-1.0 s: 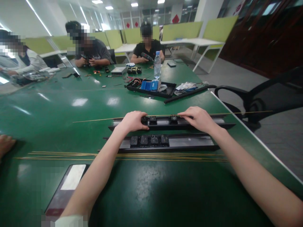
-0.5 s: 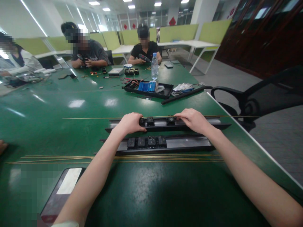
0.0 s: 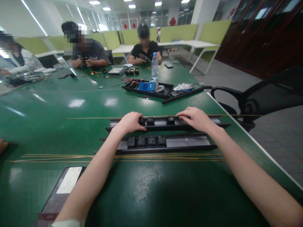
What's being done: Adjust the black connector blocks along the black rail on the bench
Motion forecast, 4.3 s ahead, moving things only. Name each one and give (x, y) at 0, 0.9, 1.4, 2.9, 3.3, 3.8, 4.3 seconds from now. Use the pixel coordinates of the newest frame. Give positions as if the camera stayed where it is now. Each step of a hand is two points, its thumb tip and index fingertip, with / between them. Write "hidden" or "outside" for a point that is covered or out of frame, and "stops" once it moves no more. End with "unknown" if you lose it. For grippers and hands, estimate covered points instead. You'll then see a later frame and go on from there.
right hand: (181, 116)/(177, 116) (195, 115)/(195, 116) (202, 114)/(203, 115) (212, 108)/(211, 106) (193, 114)/(188, 110) (178, 116)/(176, 117) (177, 115)/(175, 117)

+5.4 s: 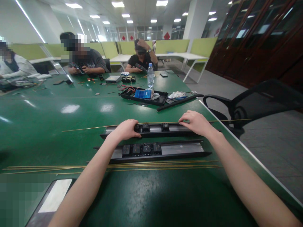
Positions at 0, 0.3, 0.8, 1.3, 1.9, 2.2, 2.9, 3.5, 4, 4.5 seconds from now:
right hand: (180, 122)/(180, 124) (185, 122)/(185, 123) (194, 122)/(194, 123) (205, 122)/(204, 122) (215, 122)/(214, 121) (219, 122)/(219, 121) (206, 113)/(205, 113) (176, 124)/(173, 121) (173, 123)/(171, 121) (171, 123)/(169, 124)

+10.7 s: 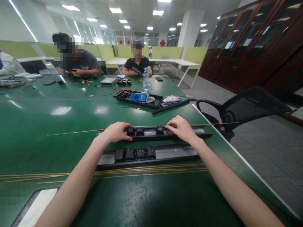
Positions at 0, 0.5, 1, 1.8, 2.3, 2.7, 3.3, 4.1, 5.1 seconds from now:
right hand: (166, 126)/(168, 128) (169, 126)/(172, 128) (175, 125)/(178, 127) (187, 125)/(188, 127) (194, 126)/(195, 127) (199, 125)/(200, 126) (204, 125)/(205, 126) unknown

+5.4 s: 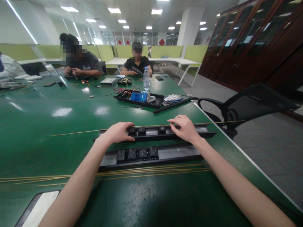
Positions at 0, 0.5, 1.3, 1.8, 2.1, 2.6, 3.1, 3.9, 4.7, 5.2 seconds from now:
right hand: (172, 125)/(167, 123) (171, 126)/(168, 127) (169, 126)/(166, 126) (169, 126)/(168, 126) (169, 126)/(170, 127) (172, 126)/(171, 127) (175, 125)/(175, 126) (182, 125)/(182, 127) (189, 125)/(189, 127) (195, 125)/(196, 126)

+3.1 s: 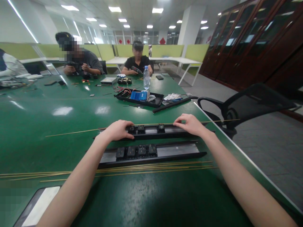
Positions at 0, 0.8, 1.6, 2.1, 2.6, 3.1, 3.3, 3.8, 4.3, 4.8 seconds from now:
right hand: (174, 123)/(174, 125) (180, 123)/(181, 125) (187, 123)/(188, 125) (193, 123)/(194, 125) (198, 123)/(199, 124) (201, 123)/(206, 124) (204, 123)/(209, 124) (209, 122)/(213, 123) (201, 114)/(199, 114) (173, 123)/(171, 123)

